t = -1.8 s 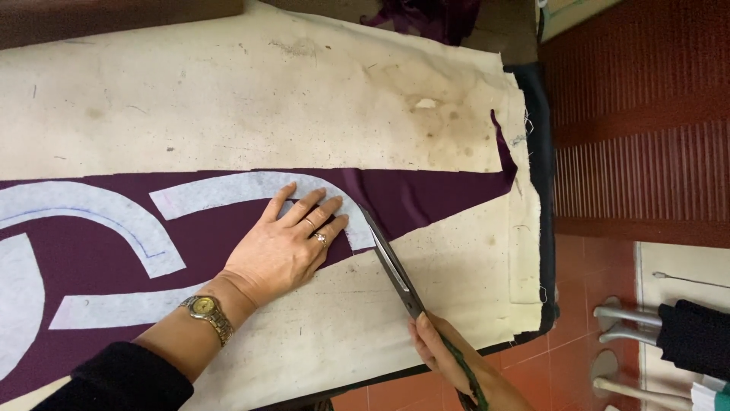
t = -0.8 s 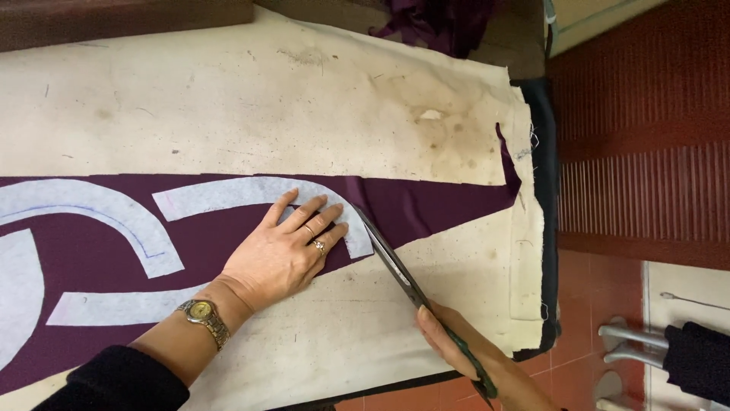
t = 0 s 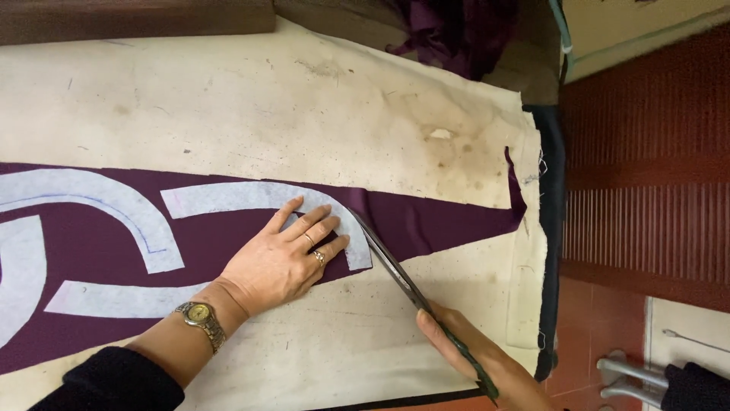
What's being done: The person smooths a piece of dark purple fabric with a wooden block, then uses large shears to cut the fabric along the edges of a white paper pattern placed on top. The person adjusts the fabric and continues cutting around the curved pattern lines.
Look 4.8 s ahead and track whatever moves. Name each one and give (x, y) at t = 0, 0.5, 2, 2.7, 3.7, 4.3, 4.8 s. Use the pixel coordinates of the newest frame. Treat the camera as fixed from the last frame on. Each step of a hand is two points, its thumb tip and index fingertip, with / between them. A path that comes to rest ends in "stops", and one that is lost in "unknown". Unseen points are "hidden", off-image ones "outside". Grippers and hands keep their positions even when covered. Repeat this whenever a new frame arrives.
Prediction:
large green-handled shears: (420, 300) (424, 296) (425, 270) (420, 261) (426, 250) (412, 243) (411, 242)
dark purple fabric with white pattern pieces: (108, 240) (101, 248) (87, 259) (84, 257) (84, 256) (78, 258) (84, 257)
left hand: (328, 262)/(346, 238) (327, 263)/(347, 238) (328, 265)/(332, 222) (326, 265)/(328, 223) (326, 266)/(328, 222) (325, 267)/(326, 225) (327, 265)/(319, 218)
right hand: (429, 334)/(409, 304) (431, 330)/(434, 319) (431, 277)/(444, 303) (423, 268)/(441, 292) (435, 258)/(453, 279) (468, 314)/(418, 251) (489, 314)/(422, 249)

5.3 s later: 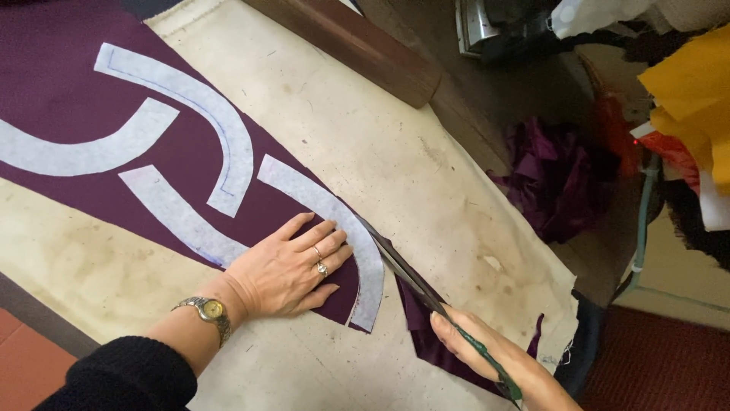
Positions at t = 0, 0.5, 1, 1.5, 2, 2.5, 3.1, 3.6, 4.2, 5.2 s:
large green-handled shears: (433, 304) (436, 304) (432, 295) (427, 283) (427, 281) (423, 271) (412, 256) (412, 254) (400, 240) (387, 229)
dark purple fabric with white pattern pieces: (185, 154) (189, 157) (187, 147) (186, 148) (185, 148) (183, 151) (157, 152) stops
left hand: (340, 290)/(351, 248) (324, 279)/(337, 233) (313, 270)/(332, 226) (313, 270)/(331, 226) (313, 269)/(331, 227) (313, 270)/(330, 228) stops
right hand: (447, 358)/(437, 322) (432, 320)/(451, 345) (451, 341)/(433, 296) (433, 313)/(415, 295) (431, 294)/(428, 311) (416, 281)/(441, 296) (408, 270)/(434, 282) (410, 268)/(438, 280) (391, 250)/(421, 261) (378, 239)/(408, 249)

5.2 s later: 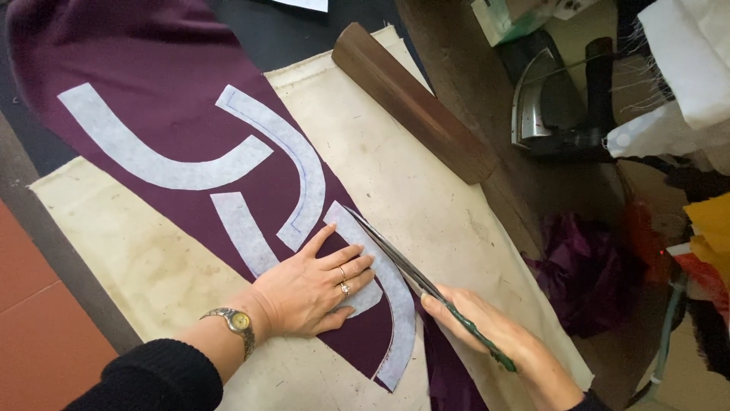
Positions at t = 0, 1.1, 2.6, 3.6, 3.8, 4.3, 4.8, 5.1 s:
large green-handled shears: (431, 290) (424, 276) (489, 406) (464, 385) (468, 377) (474, 392) outside outside
dark purple fabric with white pattern pieces: (245, 183) (240, 181) (275, 192) (282, 191) (279, 188) (242, 187) (239, 185) (219, 184)
left hand: (354, 316)/(375, 275) (355, 315)/(377, 274) (358, 317)/(378, 275) (356, 315)/(380, 274) (356, 316)/(379, 273) (355, 317)/(374, 275) (364, 375)/(372, 348) (358, 347)/(356, 341)
right hand: (422, 298)/(448, 313) (414, 285)/(441, 299) outside (476, 397)/outside (476, 380)/outside (481, 402)/outside outside outside

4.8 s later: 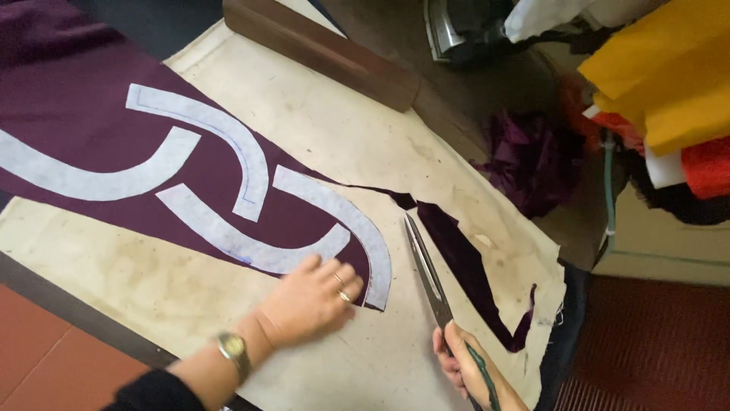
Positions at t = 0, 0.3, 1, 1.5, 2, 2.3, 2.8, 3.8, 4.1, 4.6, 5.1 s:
large green-handled shears: (443, 312) (432, 320) (313, 308) (260, 275) (251, 267) (251, 260) (254, 260) (259, 272) (264, 274) (257, 256) (270, 269)
dark purple fabric with white pattern pieces: (182, 177) (160, 184) (44, 102) (66, 90) (75, 79) (88, 84) (94, 82) (95, 76) (95, 77) (94, 75) (98, 82)
left hand: (355, 304)/(356, 281) (344, 284)/(340, 281) (127, 226)/(120, 221) (124, 205)/(118, 197) (124, 203)/(120, 195) (128, 203)/(126, 197) (129, 203)/(129, 197) (129, 203)/(126, 194) (131, 201)/(126, 193) (129, 201)/(126, 194) (134, 202)/(131, 197)
right hand: (450, 318)/(440, 354) (442, 330)/(428, 362) (318, 319)/(296, 350) (261, 277)/(234, 313) (248, 270)/(221, 303) (241, 264)/(223, 297) (239, 263)/(226, 297) (254, 279)/(231, 313) (257, 281)/(236, 316) (243, 259)/(229, 295) (262, 276)/(245, 308)

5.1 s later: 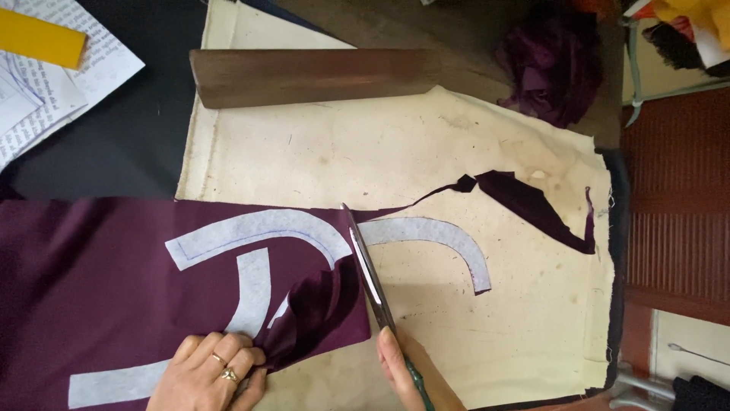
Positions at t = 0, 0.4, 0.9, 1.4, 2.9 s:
large green-handled shears: (383, 316) (428, 307) (555, 335) (618, 321) (581, 302)
dark purple fabric with white pattern pieces: (171, 297) (187, 305) (369, 308) (500, 315) (500, 315)
long tapered purple fabric scrap: (526, 203) (526, 203) (526, 203) (526, 203) (504, 233)
left hand: (266, 360)/(260, 357) (288, 361)/(281, 358) (498, 342)/(501, 329) (455, 193)/(443, 183) (487, 260)/(476, 252)
right hand: (386, 330)/(385, 360) (434, 317)/(426, 358) (558, 341)/(546, 378) (622, 332)/(606, 331) (597, 305)/(571, 328)

